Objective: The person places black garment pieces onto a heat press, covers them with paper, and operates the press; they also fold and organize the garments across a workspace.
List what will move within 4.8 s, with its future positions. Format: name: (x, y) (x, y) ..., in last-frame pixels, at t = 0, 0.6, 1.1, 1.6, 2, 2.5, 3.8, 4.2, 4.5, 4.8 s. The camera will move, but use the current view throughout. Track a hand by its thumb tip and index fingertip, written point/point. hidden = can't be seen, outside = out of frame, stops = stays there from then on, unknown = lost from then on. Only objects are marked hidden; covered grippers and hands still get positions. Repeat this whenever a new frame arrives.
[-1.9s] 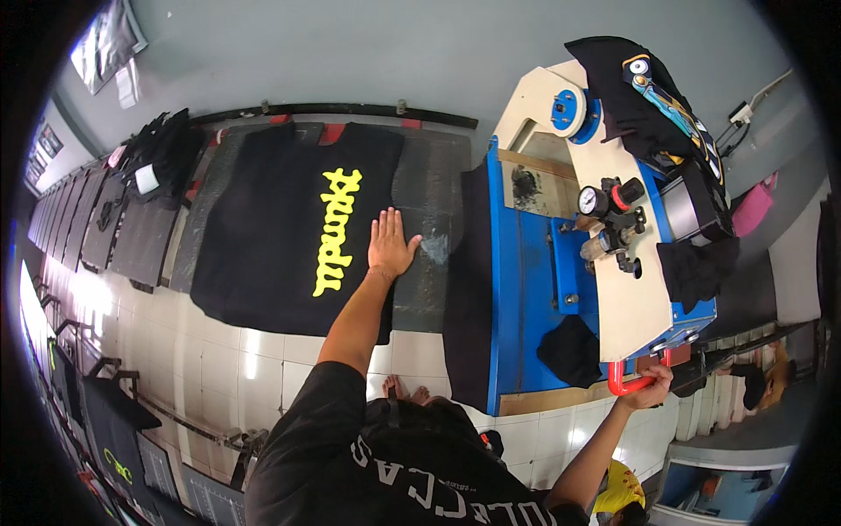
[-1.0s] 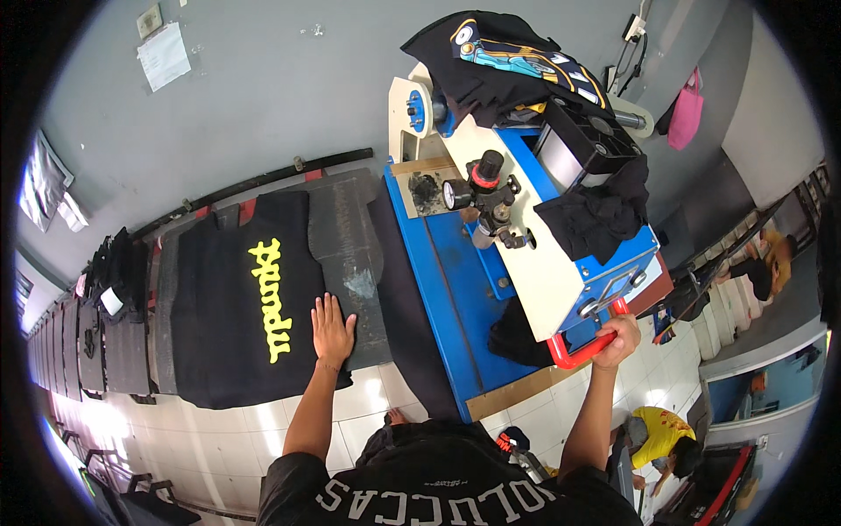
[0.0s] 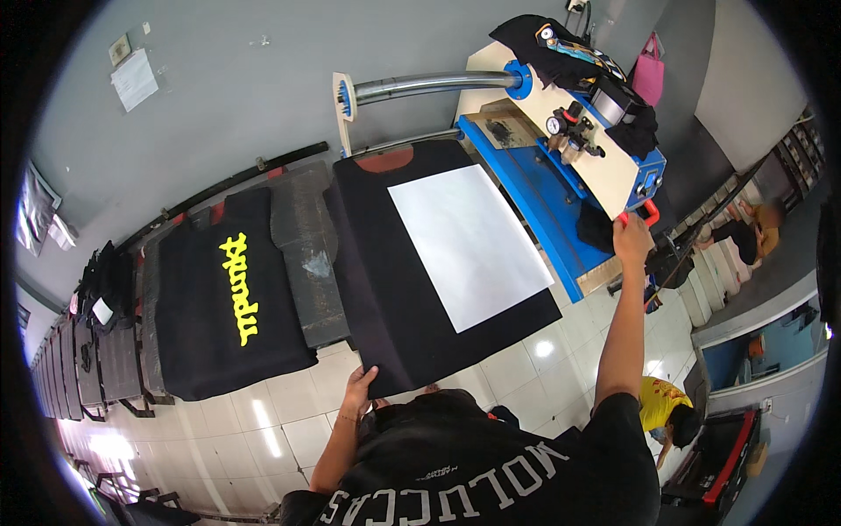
black garment panel with neon yellow lettering: (434, 270) (419, 258) (395, 240) (382, 242) (210, 216) (152, 162) (187, 296) (218, 284) stops
white paper sheet: (469, 245) (469, 245) (469, 245) (392, 238) (237, 156) (124, 98) (212, 288) (226, 287) stops
left hand: (375, 369)/(380, 363) (335, 350)/(339, 341) (328, 329)/(335, 323) (286, 319)/(294, 314) (65, 258)/(73, 245) (45, 220)/(51, 210) (170, 377)/(176, 384) (239, 393)/(243, 396) (348, 382)/(349, 382) (452, 417)/(454, 408)
right hand: (619, 219)/(627, 219) (557, 251)/(561, 240) (556, 272)/(555, 277) (592, 242)/(591, 229) (348, 45)/(371, 13) (185, 58)/(195, 35) (309, 361)/(316, 364) (356, 387)/(362, 382) (520, 435)/(543, 428) (570, 446)/(572, 445)

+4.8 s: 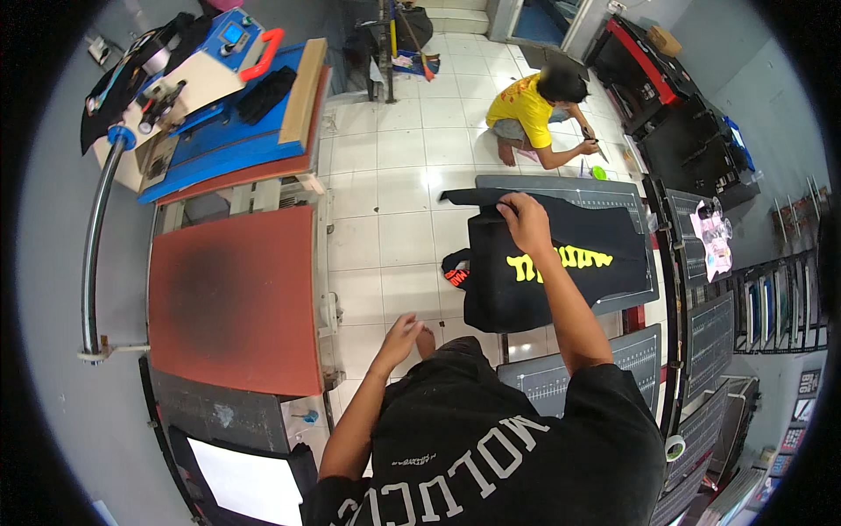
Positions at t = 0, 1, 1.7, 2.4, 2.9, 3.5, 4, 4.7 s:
black garment panel with neon yellow lettering: (552, 260) (472, 257) (96, 392) (165, 337) (223, 319) (232, 318) (283, 276) (283, 276)
white paper sheet: hidden hidden hidden (515, 518) (515, 518) (515, 518) (515, 518) (316, 514)
left hand: (420, 323)/(416, 315) (405, 236)/(340, 213) unknown
right hand: (502, 208)/(505, 204) (559, 328)/(540, 294) (86, 80)/(89, 76) (228, 174)/(218, 178) (273, 194)/(276, 196) (304, 195)/(314, 194) (321, 196)/(323, 186) (262, 326)/(259, 320)

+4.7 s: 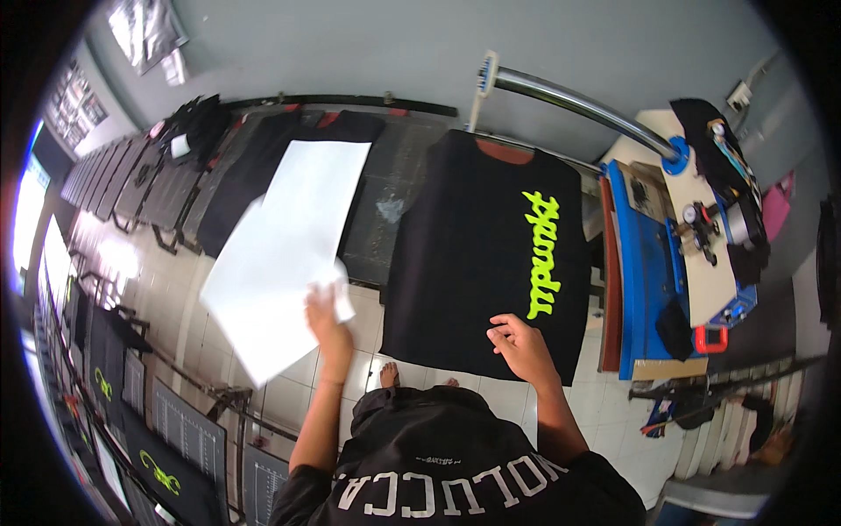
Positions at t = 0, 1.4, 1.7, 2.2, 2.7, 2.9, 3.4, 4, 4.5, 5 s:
white paper sheet: (322, 178) (322, 178) (322, 178) (322, 178) (322, 178) (322, 178) (322, 178) (322, 178) (470, 197) (488, 161)
white paper sheet: (273, 289) (540, 269) (540, 269) (540, 269) hidden hidden hidden hidden hidden hidden
left hand: (334, 326)/(332, 287) (470, 331)/(503, 323) (488, 353)/(512, 325) (564, 296)/(553, 270) (566, 315)/(555, 300) (549, 330)/(540, 320) (467, 327)/(456, 321) (444, 293)/(449, 293) (451, 291)/(449, 289) (462, 260)/(460, 262)
right hand: (492, 333)/(496, 323) (689, 325)/(700, 333) (683, 332)/(696, 340) (719, 340)/(735, 324) (721, 337)/(737, 322) (721, 336)/(738, 319) (722, 348)/(727, 336) (471, 295)/(474, 279) (497, 222)/(501, 222) (521, 126)/(525, 127)

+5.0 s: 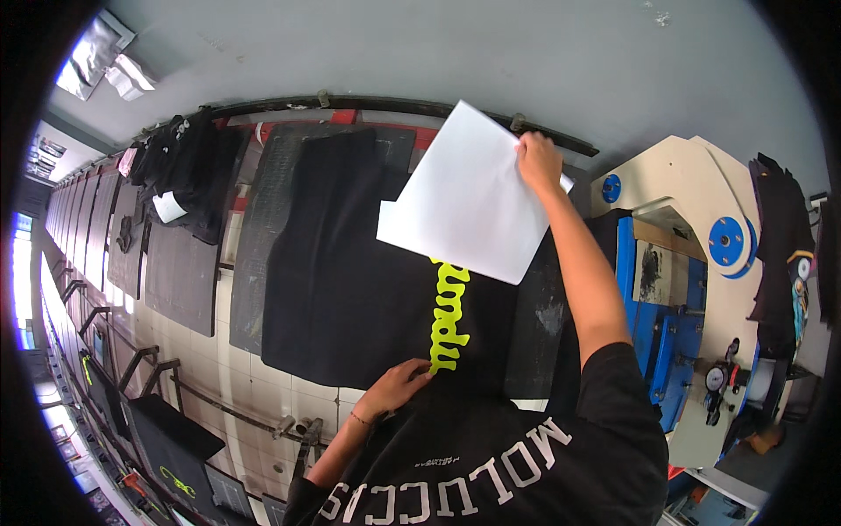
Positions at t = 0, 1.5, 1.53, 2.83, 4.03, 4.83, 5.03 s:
white paper sheet: (470, 197) (370, 515) (378, 522) hidden hidden hidden hidden
left hand: (429, 375)/(430, 365) outside outside (385, 261)/(375, 232) (380, 185)/(367, 160) (437, 351)/(425, 321) (454, 380)/(439, 355)
right hand: (518, 146)/(523, 146) (376, 474)/(367, 462) (376, 476)/(368, 464) (443, 217)/(443, 186) (492, 184)/(514, 168) (516, 429)/(529, 407) (630, 484)/(638, 463)

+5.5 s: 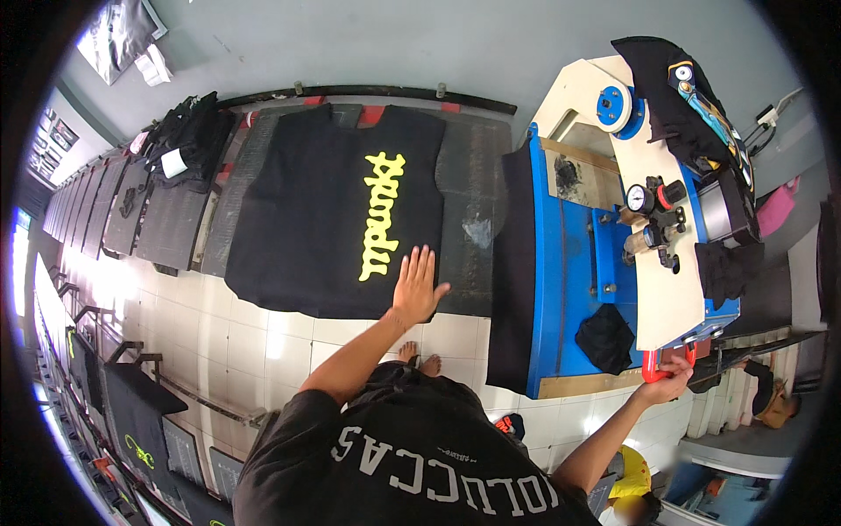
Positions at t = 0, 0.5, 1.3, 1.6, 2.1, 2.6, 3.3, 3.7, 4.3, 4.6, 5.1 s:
blue and cream heat press head with red handle: (637, 237) (637, 237) (637, 237) (637, 237) (637, 237) (635, 237) (650, 236) (676, 261) (714, 278) (664, 243) (664, 243)
black garment panel with neon yellow lettering: (514, 270) (514, 270) (514, 270) (514, 270) (514, 270) (514, 270) (514, 270) (514, 270) (543, 281) (546, 284) (550, 283)
left hand: (447, 285)/(432, 254) (463, 222)/(447, 196) (358, 221)/(359, 216) (355, 218)/(356, 216) (356, 220)/(357, 218) (344, 243)/(344, 242) (479, 358)/(470, 347) (479, 353)/(473, 353) (442, 347)/(447, 347) (443, 353)/(452, 345) (454, 351)/(467, 343)
right hand: (692, 373)/(677, 357) (692, 371)/(677, 360) (694, 371)/(679, 359) (691, 370)/(680, 358) (694, 370)/(679, 358) (691, 367)/(677, 358) (692, 382)/(672, 369) (705, 344)/(692, 343) (692, 324)/(705, 326) (675, 329)/(689, 327) (634, 359)/(633, 358)

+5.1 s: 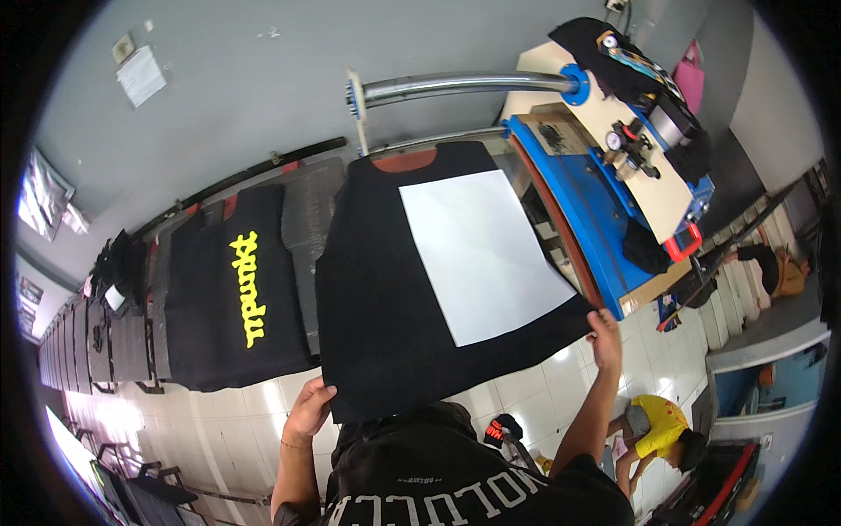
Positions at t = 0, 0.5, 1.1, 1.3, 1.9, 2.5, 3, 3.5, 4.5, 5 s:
black garment panel with neon yellow lettering: (434, 276) (258, 368) (174, 190) (140, 229) (209, 303) (209, 307) (213, 301) (212, 309) (282, 400) (282, 400)
white paper sheet: (484, 256) (378, 315) (193, 85) (150, 158) (251, 283) (248, 290) (251, 292) (246, 295) (283, 337) (283, 337)
left hand: (332, 388)/(345, 376) (100, 349)/(104, 324) (63, 229)/(69, 225) (71, 287)/(78, 277) (192, 379)/(195, 387) (198, 386)/(200, 396) (199, 379)/(201, 371) (202, 390)/(207, 392) (331, 379)/(325, 376) (315, 476)/(317, 471)
right hand: (592, 315)/(593, 314) (596, 71)/(564, 47) (218, 50)/(227, 48) (204, 151)/(219, 142) (345, 356)/(348, 351) (356, 364)/(360, 366) (346, 357)/(359, 341) (346, 362)/(353, 361) (385, 466)/(382, 464) (286, 525)/(286, 519)

